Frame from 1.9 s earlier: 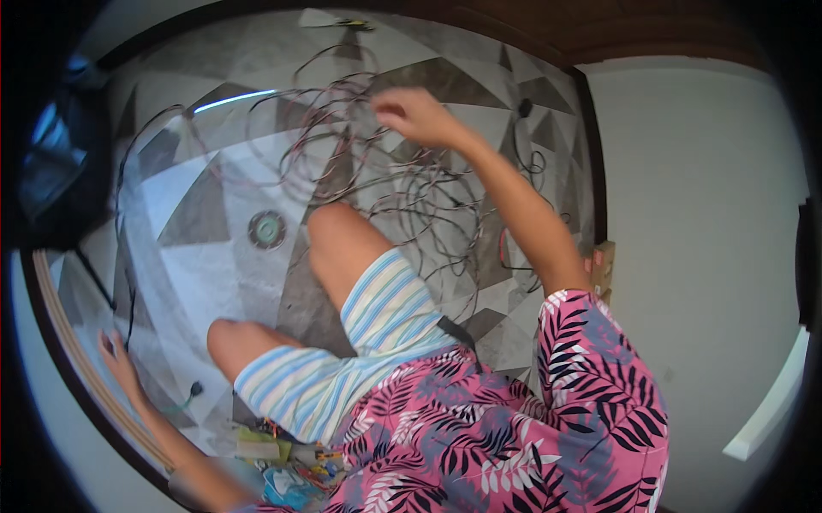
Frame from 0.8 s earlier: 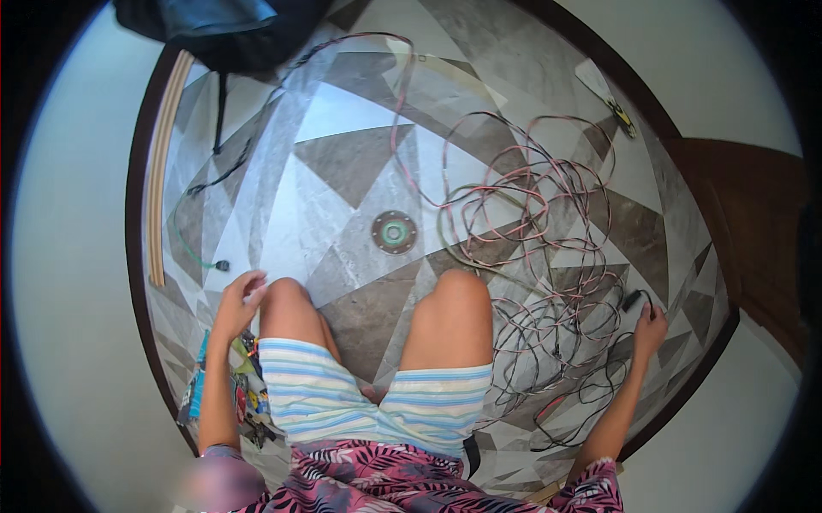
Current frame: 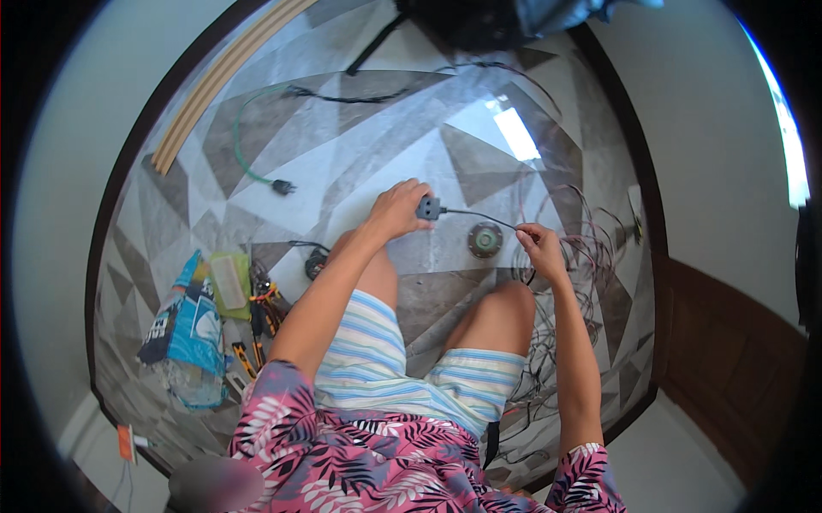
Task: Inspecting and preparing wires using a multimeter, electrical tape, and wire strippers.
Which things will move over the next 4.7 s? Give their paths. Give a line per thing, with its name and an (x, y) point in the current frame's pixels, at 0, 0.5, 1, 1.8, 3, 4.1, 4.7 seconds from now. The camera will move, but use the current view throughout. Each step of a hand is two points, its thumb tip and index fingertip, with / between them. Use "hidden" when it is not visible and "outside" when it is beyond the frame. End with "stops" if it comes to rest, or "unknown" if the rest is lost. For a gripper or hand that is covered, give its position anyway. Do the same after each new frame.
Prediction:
black extension socket with cord: (429, 208) (398, 191) stops
left hand: (427, 228)/(424, 200) (367, 220)/(358, 200) (309, 329)/(307, 323) (357, 429)/(320, 416) (274, 321)/(275, 307) (241, 260)/(243, 243) (264, 226)/(263, 218)
right hand: (518, 233)/(518, 230) (488, 249)/(489, 236) (434, 291)/(434, 278) (469, 300)/(470, 284) (544, 438)/(547, 434) (426, 459)/(424, 456) (314, 465)/(313, 467)

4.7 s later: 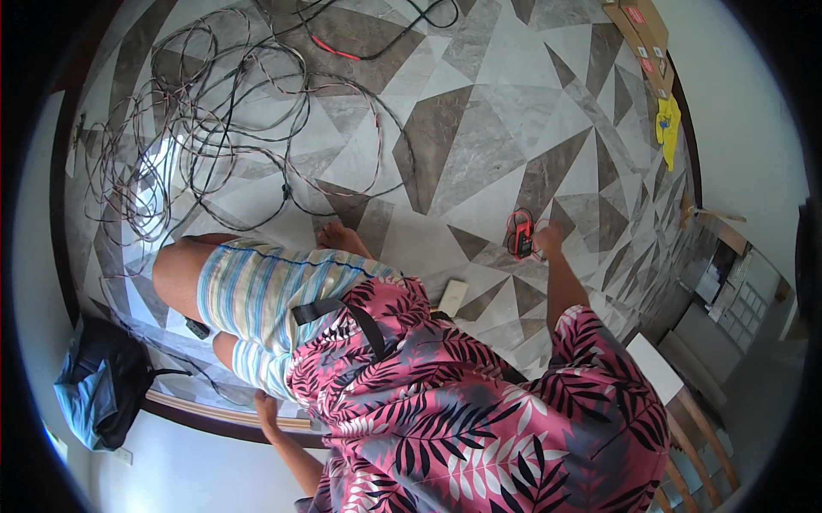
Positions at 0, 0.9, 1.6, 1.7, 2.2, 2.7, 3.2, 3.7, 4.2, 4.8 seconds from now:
red and black multimeter: (520, 235) (341, 155) (157, 472) outside outside outside (224, 309) (235, 298) hidden hidden
red test probe: hidden hidden hidden (313, 187) (299, 153) (282, 111) hidden (171, 361) (210, 357) (218, 358)
black test probe: hidden hidden hidden hidden hidden (281, 95) (46, 249) (165, 359) (200, 343) (201, 358)
left hand: (270, 388)/(271, 384) (284, 293)/(262, 274) (152, 501)/(132, 479) outside outside outside (205, 329)/(216, 318) (220, 307)/(228, 320) (213, 377)/(199, 360) (202, 364)/(194, 357)
right hand: (534, 237)/(539, 235) (340, 124)/(335, 125) (377, 178)/(390, 173) (379, 188)/(393, 201) (159, 330)/(176, 353) (249, 93)/(252, 108) unknown

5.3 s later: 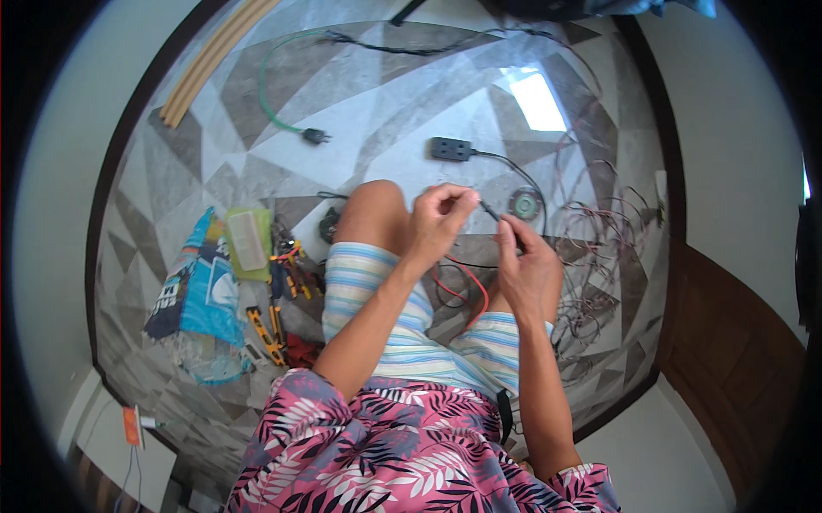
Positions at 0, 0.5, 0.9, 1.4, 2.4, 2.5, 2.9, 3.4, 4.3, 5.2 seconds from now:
black plug with green wire: (315, 136) (315, 136) (315, 136) (315, 136) (383, 160) (386, 162) (381, 159) (386, 164) stops
red test probe: (457, 228) (450, 226) (378, 171) (390, 163) (409, 173) (410, 174) (404, 174) (407, 175) stops
black test probe: (492, 213) (496, 193) (480, 161) (401, 154) (431, 178) (433, 178) (426, 181) (429, 183) stops
left hand: (475, 194)/(477, 197) (459, 183)/(470, 175) (367, 148)/(365, 141) (378, 146)/(378, 134) (398, 169)/(386, 150) (400, 170)/(391, 150) (391, 166)/(384, 150) (398, 168)/(396, 153) stops
right hand: (504, 225)/(506, 218) (510, 216)/(500, 198) (482, 178)/(481, 166) (391, 157)/(394, 175) (413, 184)/(414, 187) (412, 186)/(413, 186) (408, 189)/(410, 192) (412, 188)/(412, 192) stops

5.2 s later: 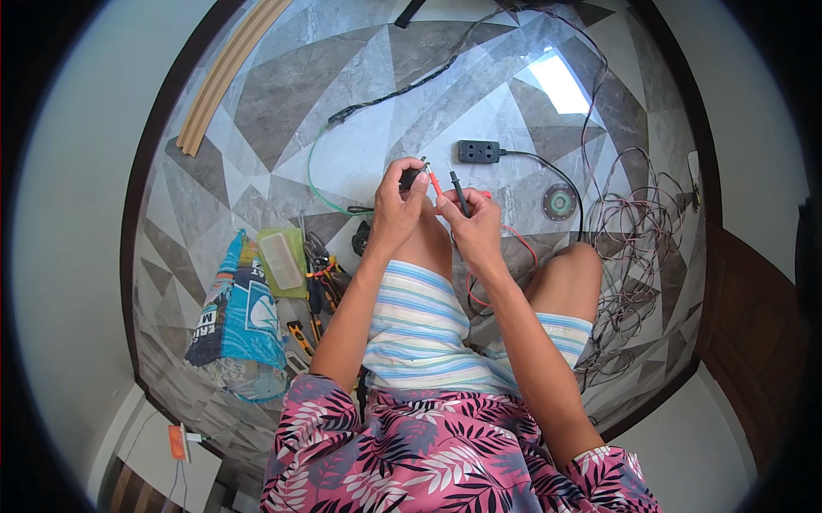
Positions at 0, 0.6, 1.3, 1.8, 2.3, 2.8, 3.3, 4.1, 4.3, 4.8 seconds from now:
red test probe: (435, 185) (437, 185) (432, 205) (433, 203) (433, 222) (430, 201) stops
black test probe: (459, 191) (461, 194) (501, 185) (484, 193) (455, 202) (463, 202) (503, 179) (481, 177) (483, 174) (480, 168)
left hand: (426, 176)/(420, 164) (440, 187)/(420, 170) (434, 188)/(413, 159) (432, 184)/(418, 161) (427, 181)/(417, 160) (436, 193)/(421, 167) (428, 186)/(413, 162) stops
right hand: (440, 197)/(441, 200) (441, 201)/(444, 205) (507, 193)/(502, 182) (464, 190)/(459, 182) (433, 212)/(430, 205) (434, 211)/(432, 206) (492, 177)/(493, 165) (478, 175)/(475, 166) (479, 173)/(476, 165) (482, 168)/(474, 157)

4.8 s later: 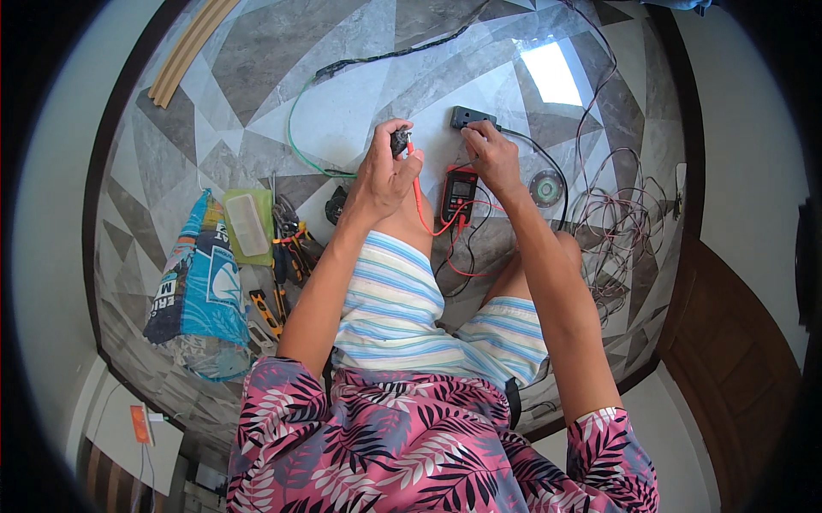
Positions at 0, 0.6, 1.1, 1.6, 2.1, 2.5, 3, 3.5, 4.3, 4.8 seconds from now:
black plug with green wire: (399, 141) (399, 140) (398, 141) (397, 142) (398, 140) (399, 140) (397, 141) (383, 138) (402, 147) (407, 152)
red test probe: (415, 174) (414, 175) (415, 174) (412, 174) (414, 173) (415, 172) (415, 169) (447, 168) (416, 176) (419, 178)
black test probe: (470, 144) (469, 140) (476, 141) (484, 120) (481, 119) (477, 121) (465, 172) (474, 193) (445, 203) (445, 200)
left hand: (421, 154)/(406, 126) (421, 154)/(406, 125) (420, 154)/(405, 126) (418, 153)/(402, 126) (419, 152)/(403, 125) (420, 154)/(404, 124) (420, 154)/(405, 127) (389, 141)/(389, 125) (397, 155)/(408, 133) (408, 163)/(408, 136)
right hand: (473, 144)/(466, 131) (476, 138)/(470, 131) (476, 137)/(471, 130) (475, 120)/(475, 118) (474, 122)/(472, 117) (473, 122)/(471, 117) (441, 170)/(439, 165) (444, 191)/(449, 203) (418, 202)/(425, 215) (417, 190)/(415, 217)

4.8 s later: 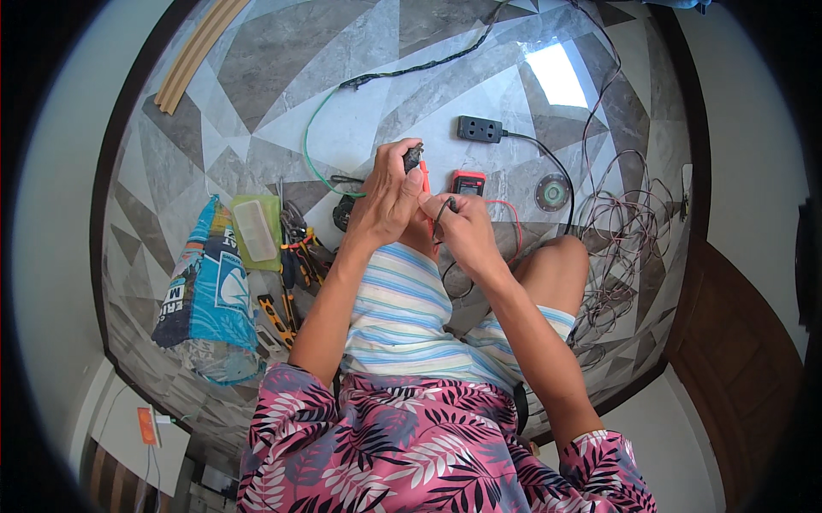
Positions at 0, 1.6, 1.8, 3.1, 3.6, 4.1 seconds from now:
red test probe: (425, 183) (413, 193) (411, 195) stops
black test probe: (451, 205) (482, 158) (486, 160) (476, 156) (479, 156) (512, 129)
left hand: (414, 170)/(414, 142) (421, 178)/(410, 151) (416, 181)/(407, 151) (419, 186)/(407, 153) stops
right hand: (423, 196)/(422, 222) (478, 152)/(478, 142) (479, 156)/(481, 147) (473, 152)/(476, 149) (475, 152)/(481, 154) (501, 124)/(495, 122)

